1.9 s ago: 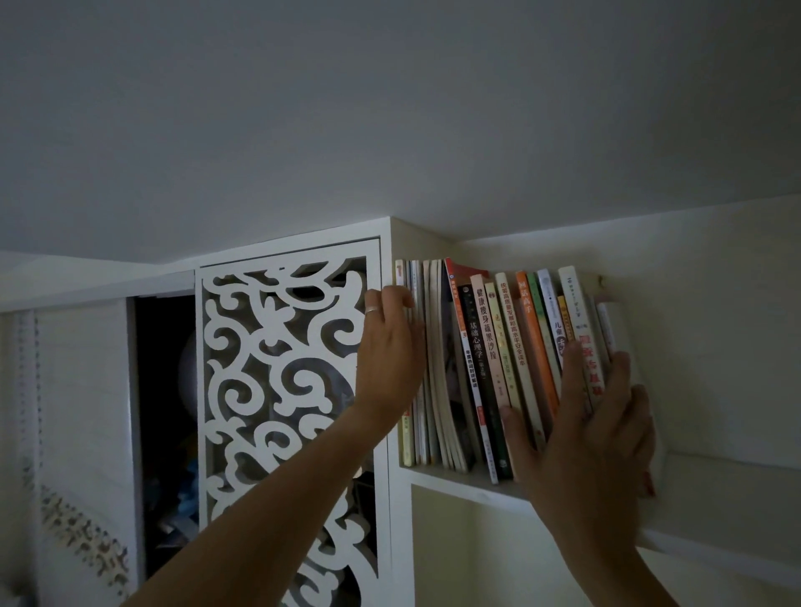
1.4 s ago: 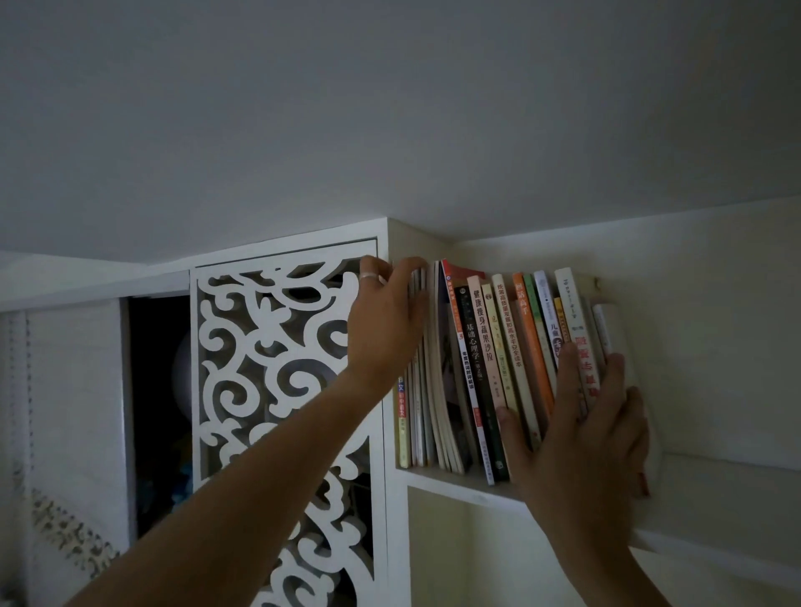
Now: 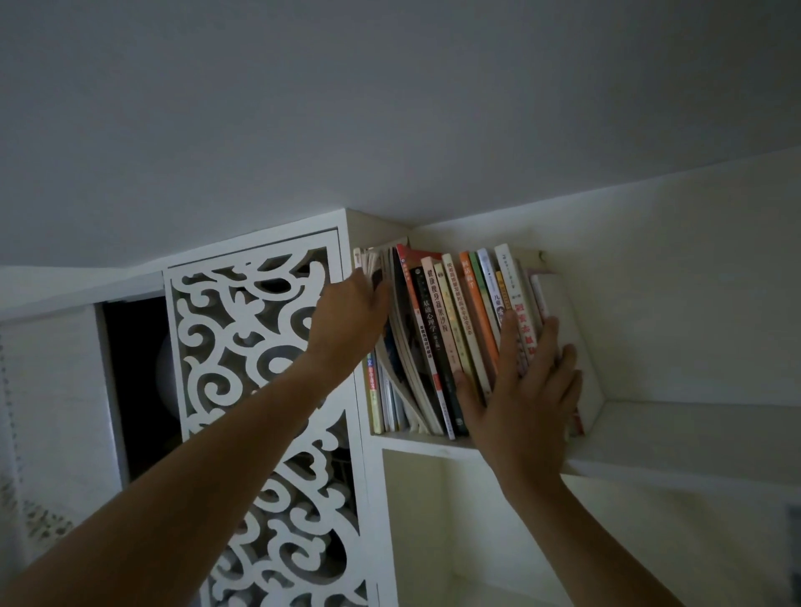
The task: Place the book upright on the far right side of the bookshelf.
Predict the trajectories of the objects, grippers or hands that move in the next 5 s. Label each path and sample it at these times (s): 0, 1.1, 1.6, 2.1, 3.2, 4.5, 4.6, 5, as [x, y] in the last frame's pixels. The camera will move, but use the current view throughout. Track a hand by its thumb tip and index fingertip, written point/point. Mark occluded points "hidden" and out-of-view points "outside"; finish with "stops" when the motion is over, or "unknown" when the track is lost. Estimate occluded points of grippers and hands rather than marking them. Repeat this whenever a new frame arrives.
thin magazine with dark picture cover: [389, 344] [351, 308] [380, 409] [376, 342] [388, 349] [397, 328] stops
left hand: [381, 275]/[374, 305] [324, 358]/[325, 337] unknown
right hand: [459, 373]/[519, 320] [476, 375]/[519, 321] [328, 316]/[352, 327] [359, 373]/[371, 356] [479, 326]/[514, 281] [484, 331]/[513, 283] [485, 332]/[513, 283] [481, 332]/[521, 283]

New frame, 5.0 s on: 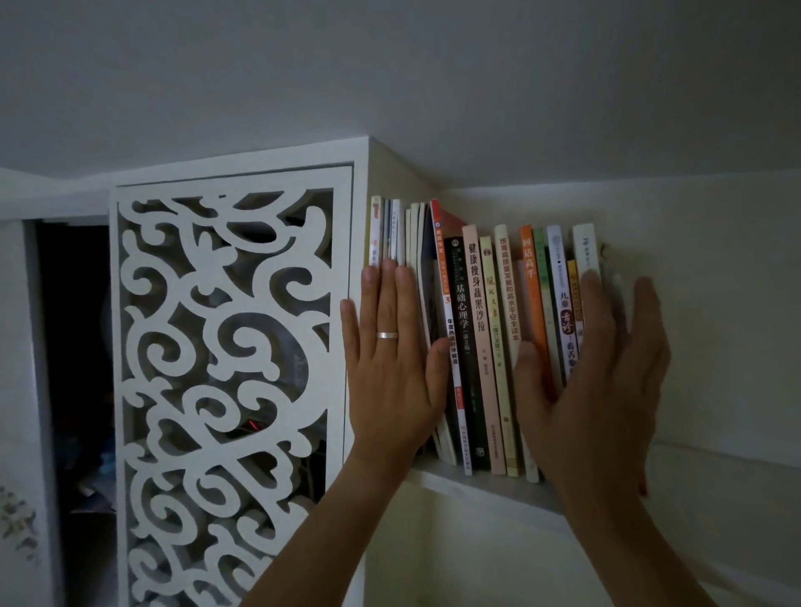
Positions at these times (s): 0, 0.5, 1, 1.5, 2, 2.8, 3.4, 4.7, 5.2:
stack of notebooks with brown and grey covers: [424, 333] [424, 333] [424, 333] [443, 329] [441, 329] [458, 324] [418, 324] [369, 382] [408, 475]
row of books with colorful spines: [521, 348] [521, 348] [522, 352] [537, 349] [537, 350] [569, 354] [546, 353] [535, 362] [531, 360]
left hand: [432, 331]/[397, 273] [408, 347]/[401, 292] [410, 384]/[414, 368] [467, 379]/[456, 355] [449, 350]/[438, 309] [471, 363]/[452, 323] [439, 368]/[417, 313] [363, 487]/[318, 418] unknown
right hand: [534, 340]/[605, 282] [512, 358]/[604, 287] [516, 358]/[607, 285] [522, 352]/[619, 287] [508, 370]/[631, 288] [530, 371]/[679, 298] [520, 372]/[646, 300] [481, 430]/[474, 399] unknown

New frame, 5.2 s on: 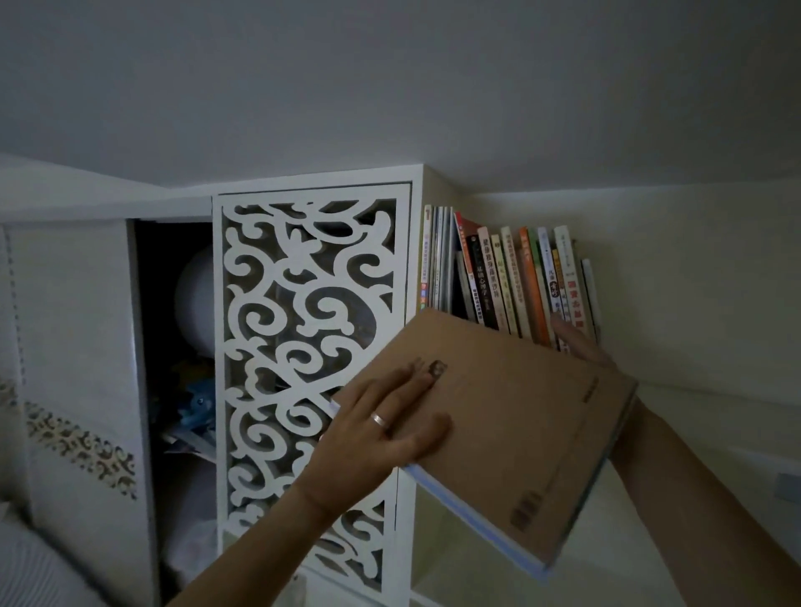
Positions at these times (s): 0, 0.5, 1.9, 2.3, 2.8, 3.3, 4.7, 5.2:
stack of notebooks with brown and grey covers: [464, 356] [478, 401] [449, 324] [429, 325] [432, 329] [439, 308] [448, 307] [419, 316]

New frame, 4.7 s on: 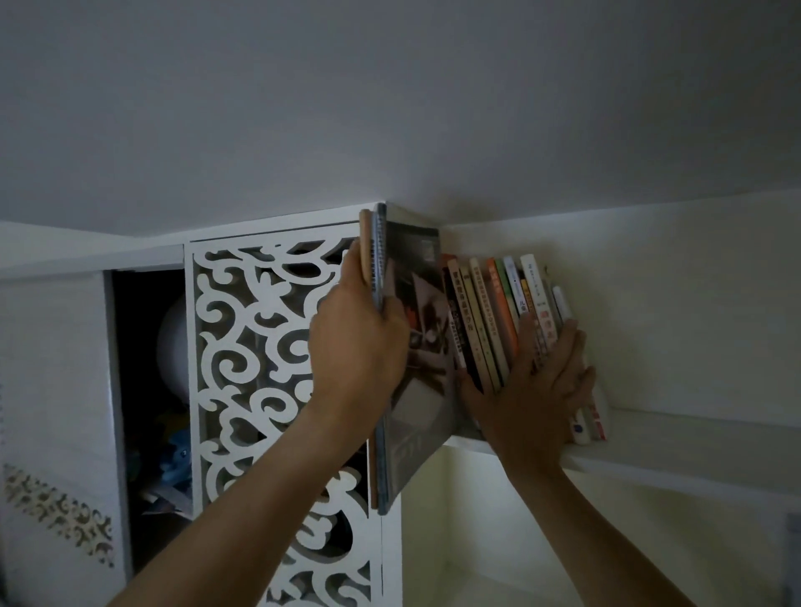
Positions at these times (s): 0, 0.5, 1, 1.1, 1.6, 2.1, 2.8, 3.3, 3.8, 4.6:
stack of notebooks with brown and grey covers: [408, 350] [377, 362] [359, 372] [358, 374] [360, 373] [366, 376] [448, 372] [456, 366] [475, 361] [391, 361]
olive-brown book with barcode label: hidden [436, 341] [436, 341] [436, 341] [427, 340] [420, 336] [634, 354] [613, 369] [606, 365] [686, 356]
left hand: [388, 277]/[374, 244] [366, 292]/[352, 258] [351, 305]/[337, 269] [354, 305]/[342, 269] [353, 305]/[343, 264] [356, 301]/[342, 264] [441, 312]/[413, 256] [440, 298]/[429, 270] [462, 295]/[448, 258] [381, 287]/[364, 252]
right hand: [463, 366]/[538, 321] [437, 359]/[460, 333] [427, 363]/[455, 331] [439, 356]/[465, 331] [437, 360]/[450, 343] [432, 351]/[437, 338] [704, 349]/[692, 353] [621, 354]/[616, 364] [565, 315]/[559, 337] [446, 354]/[530, 309]

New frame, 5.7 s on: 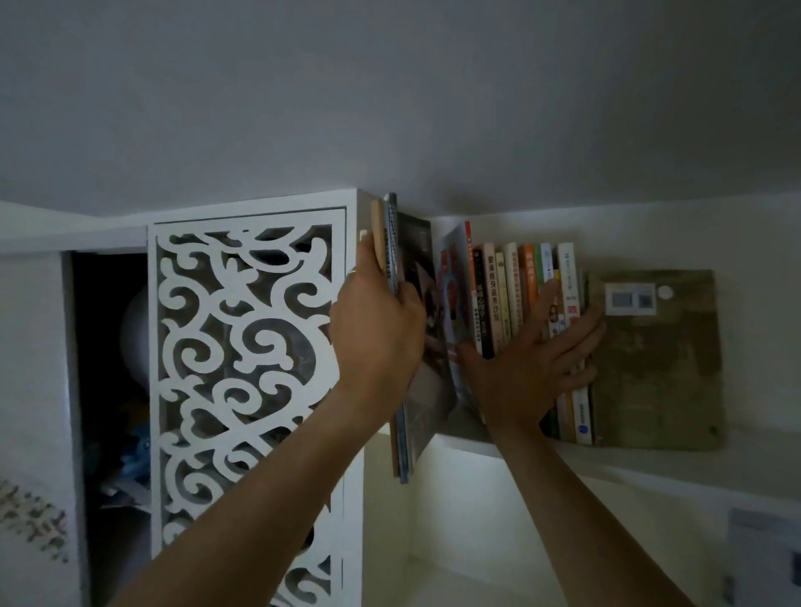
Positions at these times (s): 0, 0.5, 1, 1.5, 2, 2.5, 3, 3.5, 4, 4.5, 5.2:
stack of notebooks with brown and grey covers: [408, 332] [422, 329] [422, 328] [424, 321] [402, 320] stops
olive-brown book with barcode label: [653, 359] [653, 359] [569, 347] [542, 346] [521, 343] [526, 342] stops
row of books with colorful spines: [526, 338] [509, 341] [498, 342] [491, 339] [468, 337] stops
left hand: [397, 267]/[381, 235] [431, 270]/[401, 245] [462, 338]/[417, 297] [440, 334]/[422, 295] [454, 339]/[417, 295] [441, 344]/[400, 298] [412, 322]/[399, 287] [405, 310]/[399, 286] [413, 317]/[396, 283] [418, 322]/[406, 290] [453, 351]/[428, 305]
right hand: [457, 327]/[557, 293] [445, 349]/[533, 292] [583, 325]/[578, 337] [564, 327]/[537, 345] [524, 349]/[529, 332] [484, 397]/[527, 334] [491, 393]/[533, 334] [484, 396]/[542, 319] [473, 385]/[538, 317] [472, 394]/[547, 317] [457, 398]/[550, 310]

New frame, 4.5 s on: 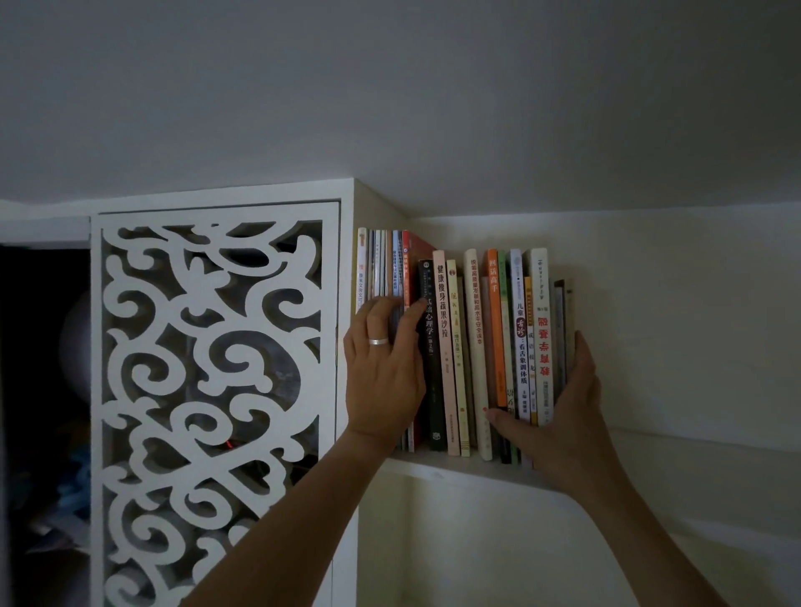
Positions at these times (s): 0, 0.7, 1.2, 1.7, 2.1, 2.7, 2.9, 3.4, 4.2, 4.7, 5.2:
light blue illustrated book: [489, 363] [489, 363] [489, 363] [483, 366] [517, 360] hidden hidden outside [785, 329] [692, 390] [662, 389]
left hand: [424, 337]/[410, 299] [465, 372]/[437, 317] [472, 385]/[470, 328] [466, 317]/[451, 274] [473, 313]/[446, 289] [415, 321]/[437, 319] [443, 342]/[430, 304] [589, 458]/[660, 436] [544, 380]/[543, 334] stops
right hand: [487, 422]/[571, 332] [471, 427]/[581, 326] [482, 421]/[579, 330] [475, 426]/[581, 329] [470, 425]/[574, 330] [469, 426]/[571, 337] [525, 372]/[550, 328] [670, 355]/[627, 359] [643, 298]/[641, 300] [582, 366]/[597, 312] [566, 377]/[563, 351]

